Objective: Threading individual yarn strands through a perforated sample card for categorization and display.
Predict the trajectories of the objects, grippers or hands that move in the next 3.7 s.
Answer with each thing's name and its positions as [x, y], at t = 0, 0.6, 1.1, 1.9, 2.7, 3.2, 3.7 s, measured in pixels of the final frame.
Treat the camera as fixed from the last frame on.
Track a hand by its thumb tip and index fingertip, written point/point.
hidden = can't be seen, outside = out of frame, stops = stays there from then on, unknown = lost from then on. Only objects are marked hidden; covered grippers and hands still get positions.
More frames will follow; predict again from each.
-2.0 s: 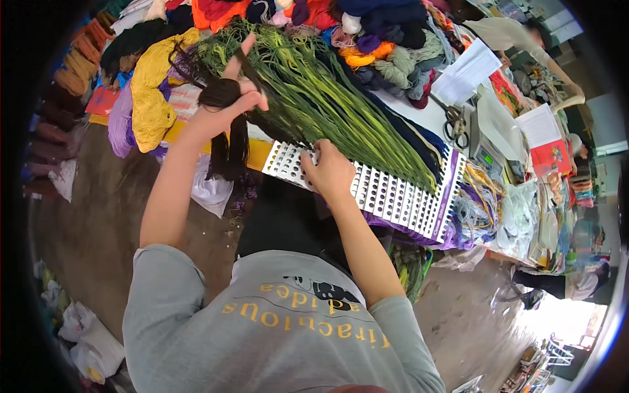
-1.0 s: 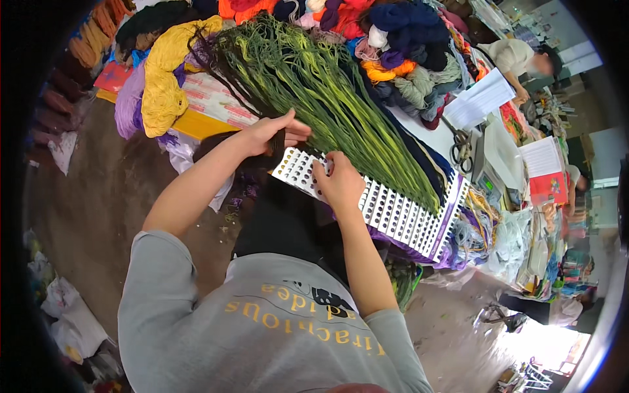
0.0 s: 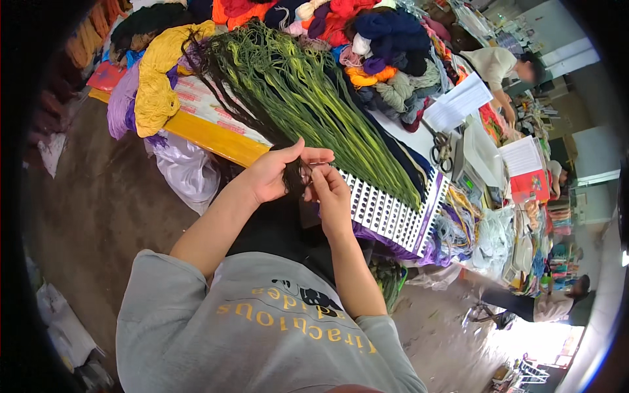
dark brown yarn bundle: [294, 180] [291, 180] [274, 180] [242, 172] [272, 179] [269, 184] [252, 161]
dark brown yarn strand: hidden [311, 166] [307, 177] [352, 182] [390, 213] [387, 207] [327, 155]
left hand: [301, 138]/[329, 154] [296, 135]/[328, 151] [281, 127]/[310, 146] [216, 124]/[208, 149] [295, 139]/[306, 154] [318, 159]/[319, 164] [298, 119]/[314, 119]
right hand: [314, 171]/[308, 175] [328, 176]/[320, 181] [334, 181]/[324, 192] [447, 187]/[434, 179] [336, 165]/[334, 165] [325, 163]/[327, 164] [329, 165]/[335, 161]

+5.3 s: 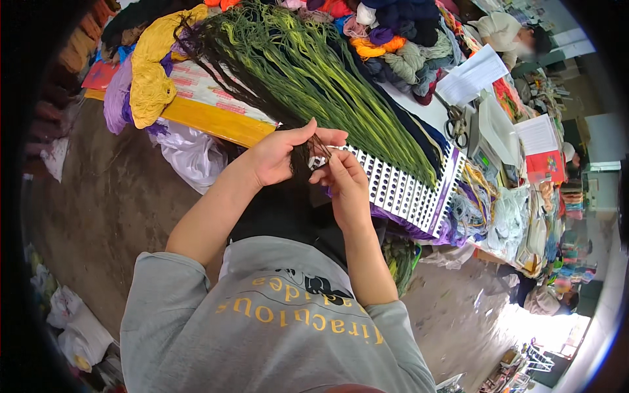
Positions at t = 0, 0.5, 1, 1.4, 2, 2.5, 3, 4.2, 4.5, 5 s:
dark brown yarn bundle: [300, 163] [290, 160] [257, 153] [191, 161] [293, 159] [278, 158] [261, 136] [261, 127] [229, 104] [307, 156]
white perforated sample card: hidden [333, 161] [333, 161] [333, 161] [337, 166] [339, 166] [339, 166] [339, 164] [346, 167] hidden
dark brown yarn strand: [321, 148] [323, 150] [338, 157] [456, 209] [407, 195] [405, 194] [326, 131] hidden hidden hidden
left hand: [313, 119]/[342, 138] [301, 109]/[329, 125] [246, 106]/[239, 140] [125, 132]/[139, 119] [324, 129]/[328, 145] [324, 132]/[322, 138] [299, 88]/[304, 94] [278, 84]/[294, 98] [252, 78]/[265, 86] [319, 112]/[351, 136]
right hand: [337, 155]/[327, 158] [345, 156]/[337, 163] [418, 161]/[413, 155] [573, 245]/[567, 248] [346, 144]/[344, 147] [343, 146]/[346, 144] [342, 147]/[343, 149] [341, 147]/[340, 152] [347, 141]/[343, 143] [334, 149]/[327, 154]

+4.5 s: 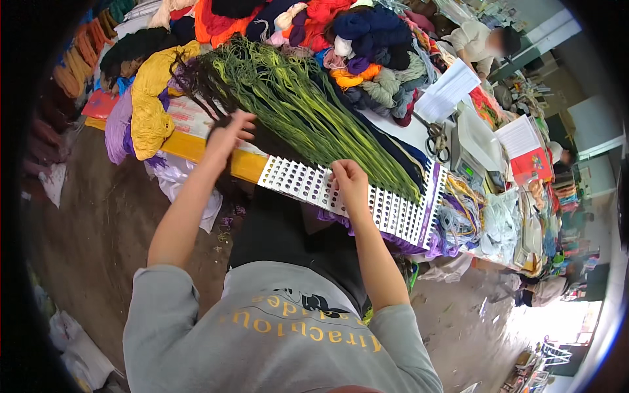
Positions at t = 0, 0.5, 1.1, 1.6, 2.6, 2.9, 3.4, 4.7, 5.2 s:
dark brown yarn bundle: [222, 138] [295, 181] [276, 174] [279, 174] [282, 177] [282, 177] [245, 183] [287, 164] [282, 177]
dark brown yarn strand: hidden hidden [312, 171] [304, 171] [314, 172] [313, 173] [347, 179] [400, 212] [393, 210]
left hand: [241, 112]/[253, 120] [303, 141]/[333, 160] [279, 123]/[313, 136] [286, 124]/[320, 140] [286, 125]/[321, 140] [285, 125]/[321, 140] [226, 140]/[224, 160] [329, 169]/[330, 174] [315, 155]/[316, 160]
right hand: [331, 166]/[328, 168] [319, 174]/[313, 178] [339, 175]/[330, 183] [327, 180]/[317, 188] [332, 179]/[325, 187] [332, 179]/[324, 186] [460, 173]/[448, 163] [338, 170]/[336, 175] [336, 178]/[340, 178]

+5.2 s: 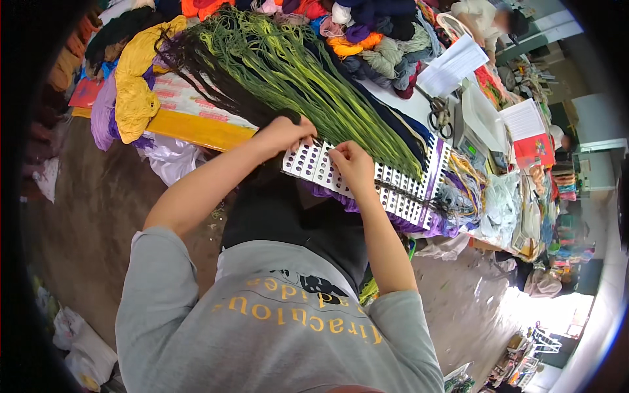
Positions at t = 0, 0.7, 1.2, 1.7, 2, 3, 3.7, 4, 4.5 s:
dark brown yarn bundle: [275, 152] [233, 123] [239, 148] [285, 165] [295, 166] [274, 157] stops
dark brown yarn strand: [395, 190] [291, 117] hidden hidden hidden hidden hidden hidden hidden
left hand: [311, 128]/[312, 133] [250, 73]/[254, 78] [292, 126]/[308, 131] [316, 134]/[341, 147] [303, 121]/[338, 140] [280, 108]/[315, 130] stops
right hand: [334, 152]/[339, 152] [320, 154]/[335, 147] [315, 156]/[316, 154] [311, 162]/[308, 163] [327, 158]/[319, 164] [341, 162]/[330, 173] [328, 167]/[322, 180] stops

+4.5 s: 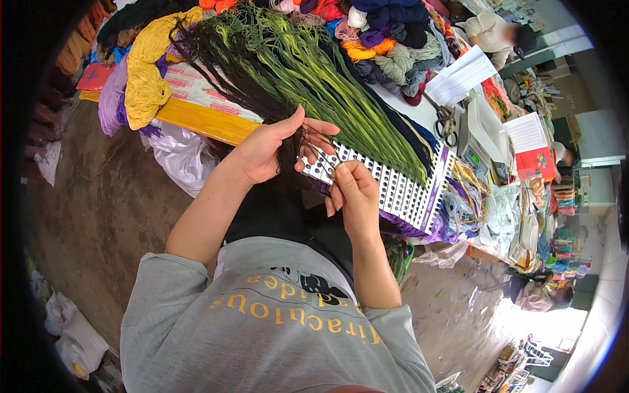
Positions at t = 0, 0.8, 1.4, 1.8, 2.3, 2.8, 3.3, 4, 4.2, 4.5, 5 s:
dark brown yarn bundle: [289, 153] [291, 155] [259, 158] [191, 163] [294, 159] [298, 144] [294, 135] [306, 136] [256, 123] [205, 94] [285, 115]
white perforated sample card: [337, 167] [337, 167] [337, 167] [337, 167] [337, 167] [359, 175] [355, 174] [360, 177] [359, 174] stops
dark brown yarn strand: [323, 155] [327, 154] [335, 157] [461, 185] [426, 196] [413, 191] [407, 189] [399, 181] [310, 116] [270, 102] hidden
left hand: [300, 107]/[333, 133] [302, 106]/[333, 132] [258, 111]/[252, 148] [123, 140]/[126, 136] [320, 123]/[332, 142] [343, 144]/[341, 153] [331, 134]/[328, 141] [343, 139]/[329, 154] [277, 72]/[282, 78] [233, 35]/[228, 55] [306, 124]/[308, 117]
right hand: [343, 167]/[335, 176] [343, 167]/[336, 176] [407, 155]/[398, 155] [571, 216]/[566, 222] [365, 157]/[363, 157] [354, 150]/[351, 153] [348, 153]/[355, 152] [346, 155]/[355, 149] [339, 158]/[353, 149] stops

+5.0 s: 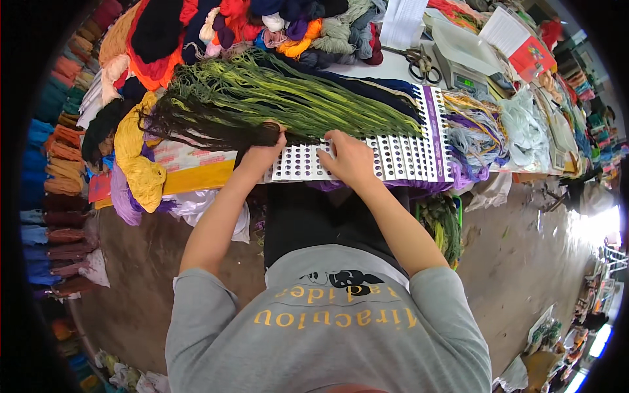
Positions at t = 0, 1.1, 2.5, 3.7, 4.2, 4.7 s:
dark brown yarn bundle: [261, 140] [282, 145] [279, 145] [219, 147] [295, 180] [289, 182]
left hand: [283, 137]/[283, 130] [320, 143]/[312, 145] [307, 142]/[307, 137] [227, 120]/[231, 119] [290, 146]/[323, 150] [276, 143]/[309, 146]
right hand: [322, 152]/[331, 137] [322, 149]/[331, 136] [323, 150]/[332, 137] [325, 151]/[332, 140] [311, 169]/[310, 172] [328, 166]/[324, 177]

